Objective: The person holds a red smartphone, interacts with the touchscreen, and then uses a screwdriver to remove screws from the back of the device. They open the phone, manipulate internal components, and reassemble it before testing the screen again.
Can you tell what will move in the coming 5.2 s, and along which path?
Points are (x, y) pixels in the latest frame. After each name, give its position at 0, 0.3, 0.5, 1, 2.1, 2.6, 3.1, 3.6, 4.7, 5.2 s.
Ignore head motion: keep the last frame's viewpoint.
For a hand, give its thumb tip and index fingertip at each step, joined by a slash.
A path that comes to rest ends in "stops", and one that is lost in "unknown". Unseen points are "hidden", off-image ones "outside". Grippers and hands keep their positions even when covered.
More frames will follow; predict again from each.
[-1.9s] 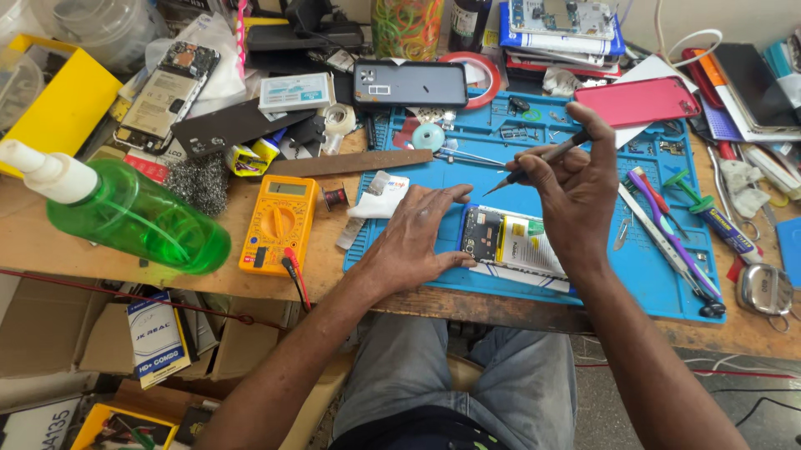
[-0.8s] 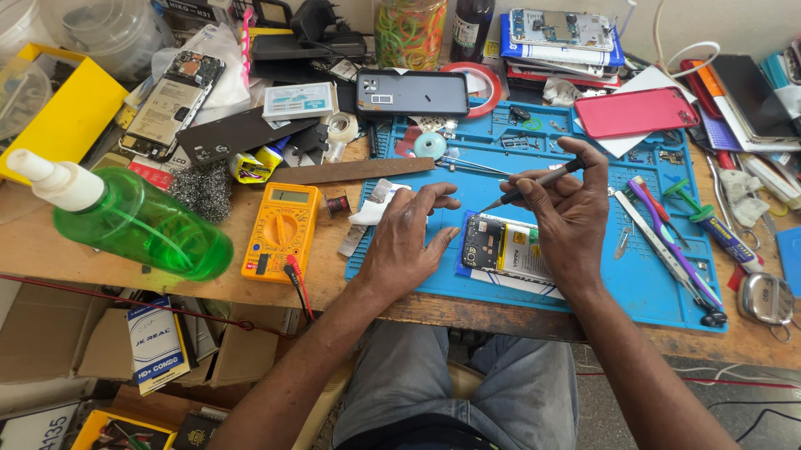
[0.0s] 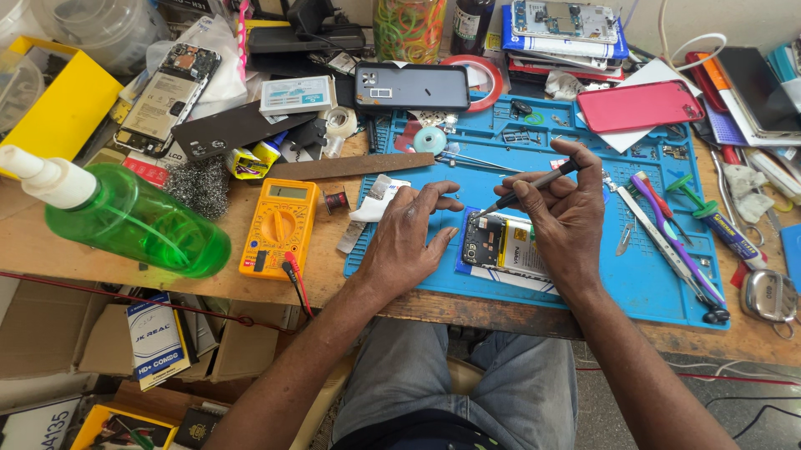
smartphone with open back: (513, 245) (513, 245) (513, 245) (505, 248) (505, 252) (511, 249) (506, 251) (575, 265) (575, 189) (542, 234)
black precision screwdriver: (528, 188) (528, 189) (528, 190) (496, 194) (492, 199) (498, 196) (499, 192) (590, 188) (718, 271) (718, 271)
left hand: (453, 235)/(454, 186) (459, 241)/(458, 187) (471, 264)/(467, 191) (475, 271)/(467, 191) (475, 273)/(466, 194) (476, 270)/(469, 192) (476, 273)/(468, 195) (488, 284)/(498, 211) (541, 178)/(529, 170) (534, 162)/(524, 172)
right hand: (521, 187)/(553, 146) (520, 189)/(553, 148) (517, 192)/(549, 148) (476, 208)/(476, 161) (477, 214)/(481, 161) (488, 209)/(491, 158) (479, 210)/(482, 157) (582, 188)/(613, 133) (599, 181)/(591, 172) (607, 183)/(599, 168)

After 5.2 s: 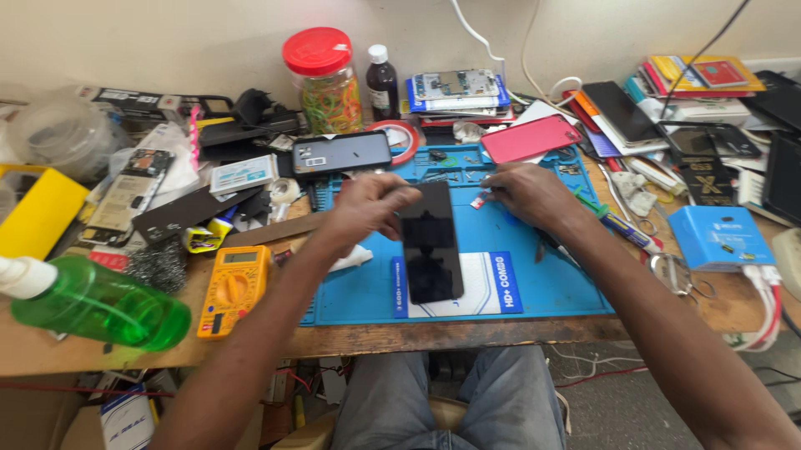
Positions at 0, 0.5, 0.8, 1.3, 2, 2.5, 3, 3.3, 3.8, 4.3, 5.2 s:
smartphone with open back: (431, 241) (561, 232) (583, 254) (583, 253) (565, 246) (545, 239) (541, 236) (543, 238) (549, 241) (539, 242) (542, 255)
small red SIM tray: (477, 202) (477, 202) (484, 204) (483, 205) (519, 193) (515, 191) (509, 194) (510, 197) (515, 195) hidden hidden
left hand: (412, 188)/(413, 197) (480, 195)/(477, 188) (488, 205)/(500, 187) (493, 211)/(498, 191) (521, 188)/(515, 180) (513, 188)/(504, 185) (506, 190)/(497, 186) (502, 189)/(503, 188) (501, 189)/(510, 190) (505, 196)/(504, 193) (510, 199)/(519, 184)
right hand: (489, 195)/(483, 186) (566, 241)/(559, 223) (595, 261)/(591, 240) (594, 261)/(588, 240) (582, 241)/(566, 217) (560, 237)/(554, 213) (555, 239)/(566, 211) (558, 240)/(565, 212) (564, 242)/(564, 215) (554, 242)/(562, 212) (557, 253)/(568, 215)

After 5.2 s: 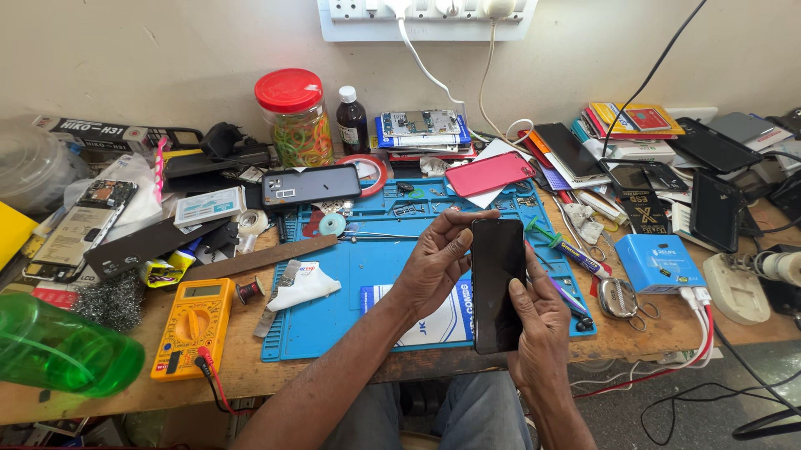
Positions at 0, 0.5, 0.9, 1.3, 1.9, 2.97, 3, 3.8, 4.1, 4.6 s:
smartphone with open back: (498, 285) (493, 280) (458, 233) (420, 239) (416, 235) (419, 225) (420, 226) (417, 225) (411, 224) (408, 223)
left hand: (467, 233)/(476, 219) (464, 229)/(474, 213) (441, 210)/(456, 205) (406, 205)/(423, 215) (408, 204)/(422, 209) (396, 188)/(413, 190) (398, 190)/(413, 190) (376, 187)/(440, 198) (372, 189)/(437, 201) (370, 192)/(432, 200)
right hand: (512, 283)/(521, 246) (506, 274)/(514, 240) (486, 240)/(483, 222) (442, 237)/(438, 233) (437, 232)/(435, 230) (441, 248)/(435, 230) (441, 249)/(435, 231) (435, 244)/(433, 227) (448, 251)/(457, 225) (422, 294)/(421, 265)

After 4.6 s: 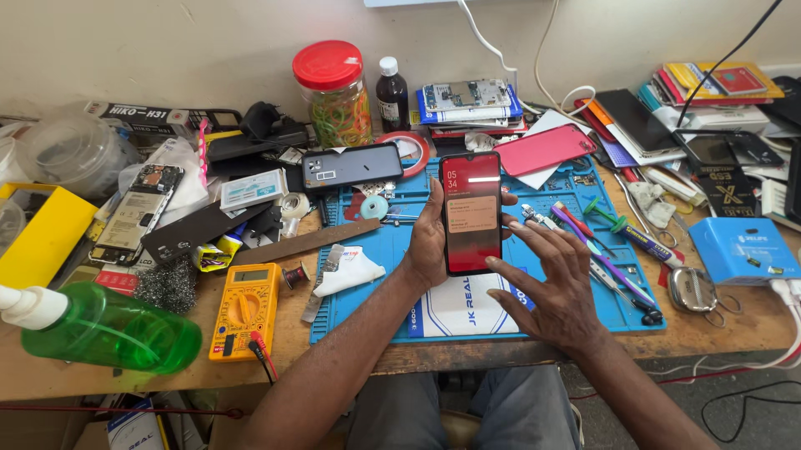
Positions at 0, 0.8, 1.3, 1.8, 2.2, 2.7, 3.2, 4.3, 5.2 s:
smartphone with open back: (472, 214) (475, 216) (462, 201) (468, 199) (465, 199) (447, 188) (448, 190) (456, 195) (447, 191)
left hand: (429, 180)/(500, 188) (434, 178)/(505, 188) (420, 165)/(490, 173) (428, 166)/(493, 176) (425, 165)/(490, 172) (405, 160)/(465, 161) (407, 160)/(463, 161) (418, 170)/(464, 169) (406, 162)/(463, 163)
right hand: (489, 293)/(489, 262) (530, 236)/(549, 190) (504, 170)/(489, 148) (509, 184)/(499, 157) (508, 187)/(511, 152) (466, 229)/(460, 226) (467, 226)/(458, 203) (451, 235)/(444, 196) (459, 232)/(451, 212)

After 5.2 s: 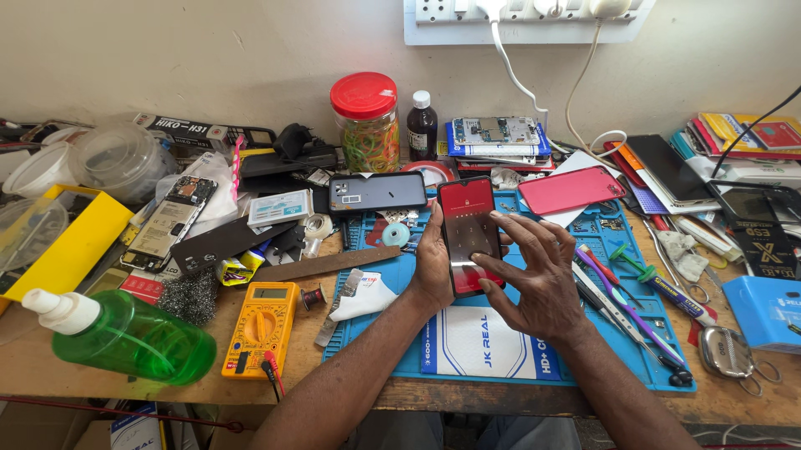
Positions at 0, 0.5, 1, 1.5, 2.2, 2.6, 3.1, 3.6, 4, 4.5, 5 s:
smartphone with open back: (471, 236) (478, 239) (483, 242) (492, 251) (492, 253) (493, 254) (493, 252) (492, 252) (486, 252) (495, 253) (499, 268)
left hand: (431, 203)/(489, 209) (437, 203)/(502, 208) (444, 205)/(510, 213) (456, 214)/(520, 226) (455, 215)/(519, 225) (456, 216)/(518, 226) (451, 214)/(520, 224) (450, 213)/(521, 230) (465, 218)/(504, 219) (495, 225)/(489, 214) (504, 235)/(495, 228)
right hand: (481, 281)/(474, 261) (531, 246)/(545, 201) (533, 244)/(544, 202) (521, 252)/(532, 207) (522, 251)/(529, 208) (521, 253)/(528, 209) (539, 251)/(538, 222) (543, 244)/(546, 210) (500, 264)/(513, 223) (510, 249)/(507, 232) (529, 238)/(516, 234)

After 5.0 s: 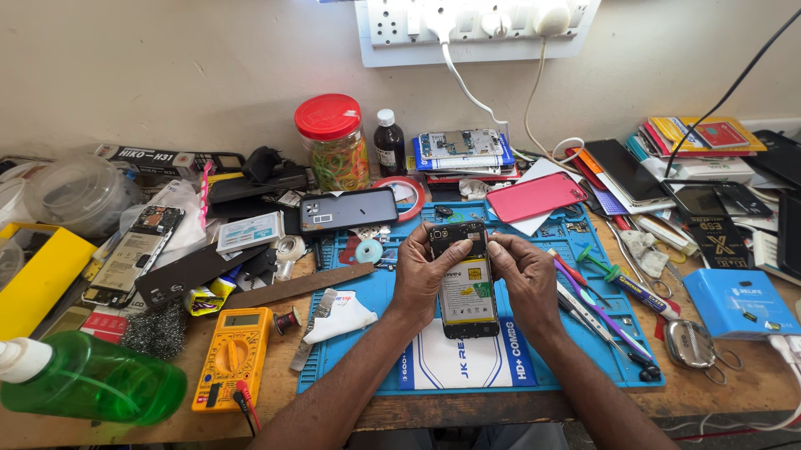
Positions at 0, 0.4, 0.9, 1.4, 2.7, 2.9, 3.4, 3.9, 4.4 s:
smartphone with open back: (464, 279) (469, 286) (460, 283) (458, 282) (461, 260) (464, 255) (463, 260) (465, 265) (460, 260)
left hand: (466, 247)/(457, 240) (470, 247)/(462, 241) (456, 240)/(449, 236) (458, 241)/(450, 239) (426, 239)/(484, 230) (421, 228)/(489, 226) (421, 231)/(487, 228) (425, 234)/(485, 236) (418, 230)/(480, 231)
right hand: (491, 248)/(480, 244) (486, 252)/(484, 239) (474, 261)/(474, 237) (472, 263)/(474, 235) (478, 260)/(475, 239) (516, 238)/(515, 218) (501, 257)/(507, 218) (498, 270)/(494, 255) (502, 269)/(494, 247)

